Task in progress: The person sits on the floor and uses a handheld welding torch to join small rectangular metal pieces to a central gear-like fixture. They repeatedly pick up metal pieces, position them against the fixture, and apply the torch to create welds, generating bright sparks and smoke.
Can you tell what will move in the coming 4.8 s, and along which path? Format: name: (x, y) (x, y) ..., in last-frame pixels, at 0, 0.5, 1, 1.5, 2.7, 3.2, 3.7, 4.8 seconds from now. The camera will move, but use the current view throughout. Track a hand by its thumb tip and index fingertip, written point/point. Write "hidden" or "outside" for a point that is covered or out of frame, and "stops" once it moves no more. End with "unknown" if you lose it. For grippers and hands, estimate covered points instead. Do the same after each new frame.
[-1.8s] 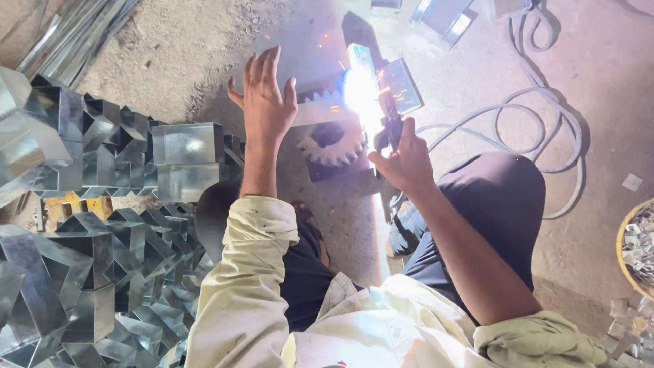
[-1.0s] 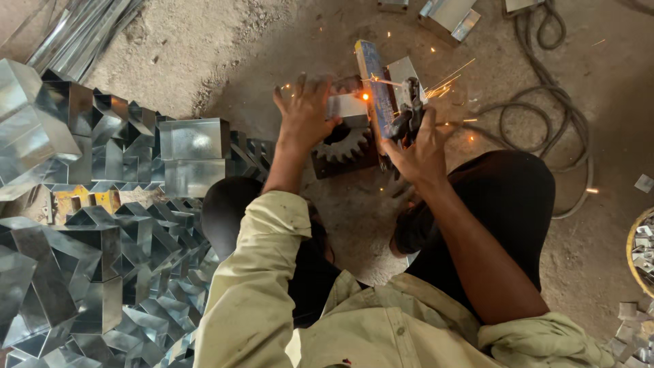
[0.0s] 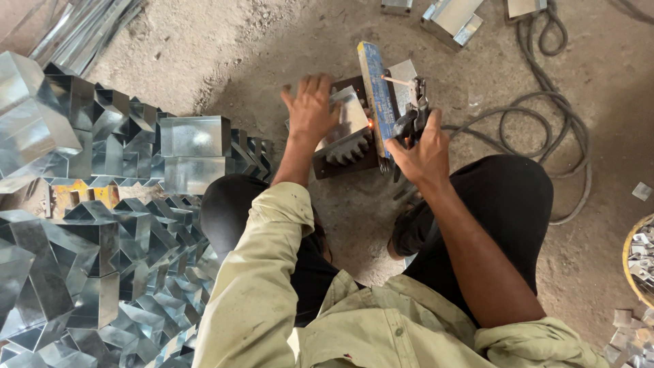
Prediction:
welding electrode holder: (415, 114) (409, 115) (399, 117) (399, 123) (393, 121) (401, 109) (408, 114) (400, 119)
folded sheet-metal box: (339, 118) (330, 104) (329, 98) hidden (314, 106) (314, 106) (326, 100) (333, 107)
left hand: (338, 103)/(327, 81) (327, 100)/(329, 97) (321, 105)/(325, 89) (311, 92)/(308, 61) (283, 68)/(273, 55) (333, 114)/(341, 115) (330, 95)/(340, 103) (315, 102)/(324, 100)
right hand: (388, 135)/(419, 122) (380, 133)/(414, 122) (381, 143)/(410, 109) (380, 145)/(408, 105) (375, 146)/(398, 118) (376, 136)/(403, 115) (383, 138)/(424, 102) (377, 143)/(414, 103)

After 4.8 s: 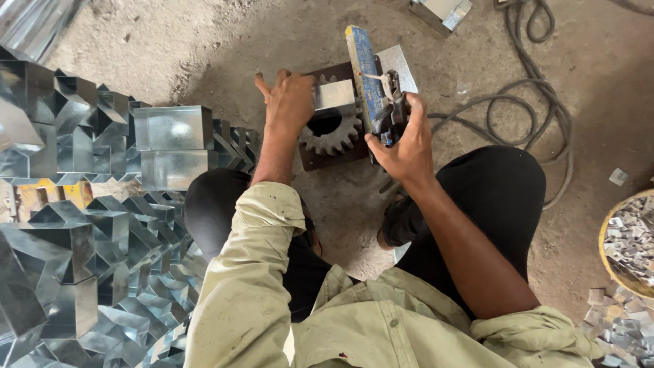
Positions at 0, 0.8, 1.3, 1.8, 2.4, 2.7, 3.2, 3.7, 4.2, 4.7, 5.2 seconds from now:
welding electrode holder: (393, 110) (387, 114) (394, 114) (388, 119) (389, 123) (388, 122) (397, 111) (411, 101) (439, 90) (445, 87) (440, 91)
folded sheet-metal box: (322, 98) (319, 100) (317, 104) (317, 104) (317, 104) (317, 104) (317, 104) (311, 109) (331, 124) (328, 138) (321, 132)
left hand: (302, 92)/(312, 89) (300, 89)/(296, 69) (292, 86)/(293, 68) (297, 89)/(294, 70) (292, 88)/(293, 62) (278, 70)/(271, 44) (260, 63)/(256, 38) (311, 105)/(311, 99) (322, 134)/(327, 126) (311, 138)/(320, 129) (306, 135)/(318, 121)
right hand: (370, 135)/(408, 93) (366, 142)/(402, 98) (370, 140)/(405, 98) (367, 143)/(400, 100) (371, 144)/(401, 99) (377, 142)/(404, 99) (372, 136)/(408, 94) (380, 123)/(424, 88) (403, 105)/(453, 72) (411, 101)/(464, 72) (407, 109)/(454, 78)

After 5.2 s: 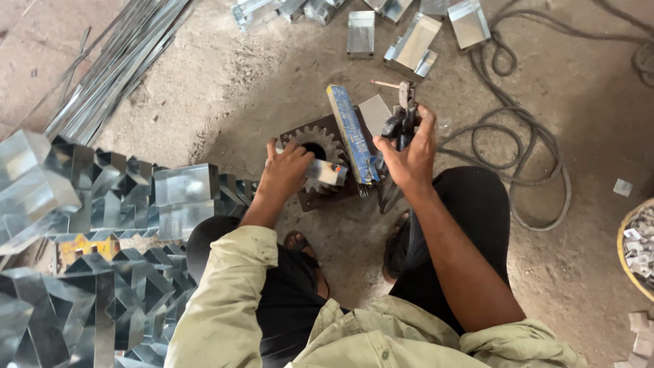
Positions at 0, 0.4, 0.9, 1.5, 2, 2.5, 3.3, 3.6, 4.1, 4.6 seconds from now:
welding electrode holder: (403, 120) (394, 128) (388, 128) (392, 127) (397, 125) (365, 131) (331, 156) (338, 166) (363, 155) (377, 142)
folded sheet-metal box: (312, 168) (319, 164) (321, 164) (322, 156) (322, 25) (329, 26) (338, 28) stops
folded sheet-metal box: hidden hidden hidden hidden hidden hidden (246, 300) (246, 294) (173, 249) (313, 146)
left hand: (301, 172)/(310, 158) (301, 166)/(311, 155) (299, 167)/(311, 156) (298, 164)/(307, 144) (284, 50)/(296, 11) (193, 258)/(185, 253) (272, 281)/(263, 282) (280, 276)/(268, 282) (189, 277)/(180, 263) (321, 161)/(305, 132)
right hand: (377, 138)/(413, 107) (370, 146)/(404, 113) (367, 147)/(399, 113) (369, 146)/(404, 114) (372, 140)/(404, 115) (346, 155)/(372, 119) (319, 179)/(331, 145) (325, 183)/(339, 153) (344, 165)/(356, 152) (355, 162)/(382, 138)

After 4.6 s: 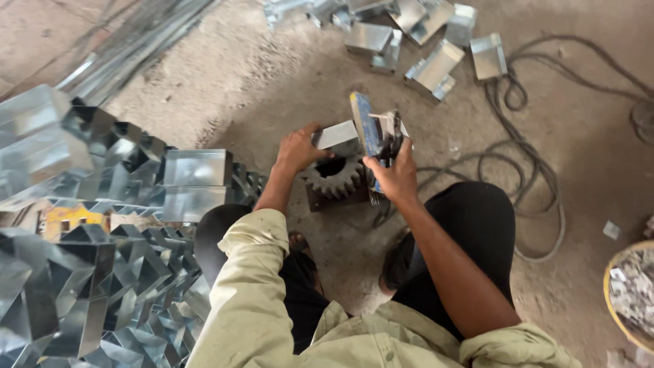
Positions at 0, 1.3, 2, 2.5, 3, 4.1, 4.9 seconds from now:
welding electrode holder: (390, 143) (386, 144) (385, 150) (395, 145) (394, 145) (385, 155) (386, 164)
left hand: (332, 155)/(320, 125) (291, 101)/(288, 92) (289, 98)/(286, 90) (249, 87)/(241, 78) (338, 147)/(323, 112) (316, 137)/(320, 144) (289, 125)/(283, 124)
right hand: (367, 158)/(396, 140) (366, 165)/(396, 135) (365, 168)/(390, 145) (370, 161)/(398, 136) (371, 162)/(398, 142) (367, 177)/(393, 146) (369, 176)/(388, 157)

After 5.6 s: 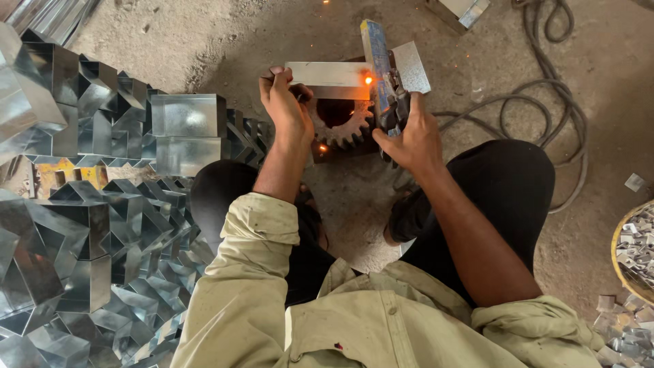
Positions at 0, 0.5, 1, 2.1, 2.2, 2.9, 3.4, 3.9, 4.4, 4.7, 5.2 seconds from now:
welding electrode holder: (398, 106) (395, 108) (409, 95) (401, 100) (397, 102) (396, 103) (396, 100) (398, 103) (405, 102) stops
folded sheet-metal box: (328, 79) (323, 78) (323, 78) (323, 91) (326, 97) (337, 92) (337, 92) (337, 92) (337, 92) (337, 92) (327, 60)
left hand: (285, 72)/(280, 72) (287, 71)/(280, 70) (303, 84)/(303, 89) (323, 87)/(331, 74) (329, 86)/(336, 75) (294, 50)/(299, 35) (294, 51)/(298, 38) (296, 48)/(302, 39) (291, 53)/(291, 30) (308, 60)/(309, 46) (336, 73)/(322, 65)
right hand: (376, 130)/(407, 90) (376, 130)/(397, 104) (382, 114)/(416, 88) (377, 124)/(412, 87) (374, 127)/(408, 91) (374, 128)/(402, 100) (375, 126)/(407, 94) (377, 125)/(399, 102) (380, 118)/(405, 96) (381, 119)/(413, 85) (380, 122)/(414, 87)

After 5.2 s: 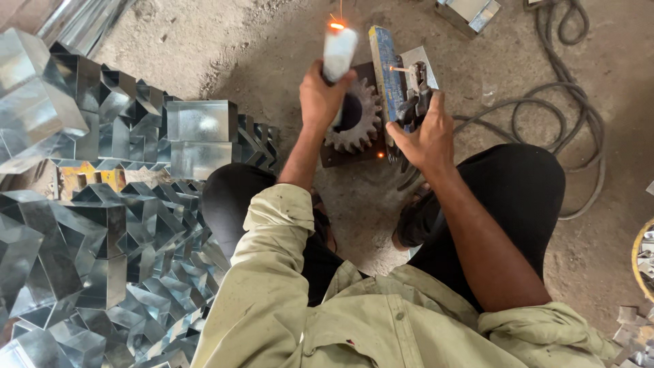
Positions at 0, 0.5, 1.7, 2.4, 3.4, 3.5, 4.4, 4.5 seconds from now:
welding electrode holder: (417, 100) (405, 105) (400, 109) (418, 103) (394, 101) (388, 100) (393, 108) (394, 107)
folded sheet-metal box: (337, 61) (338, 79) (336, 78) (331, 77) hidden hidden outside outside
left hand: (346, 74)/(333, 66) (333, 83)/(334, 87) (289, 67)/(296, 77) (331, 61)/(331, 56) (156, 130)/(141, 129) (162, 125)/(151, 125) (224, 159)/(204, 152) (224, 154)/(202, 145)
right hand: (389, 123)/(425, 88) (383, 130)/(418, 94) (381, 132)/(402, 109) (391, 123)/(425, 98) (373, 128)/(397, 97) (366, 127)/(390, 97) (372, 130)/(410, 79) (373, 128)/(413, 76)

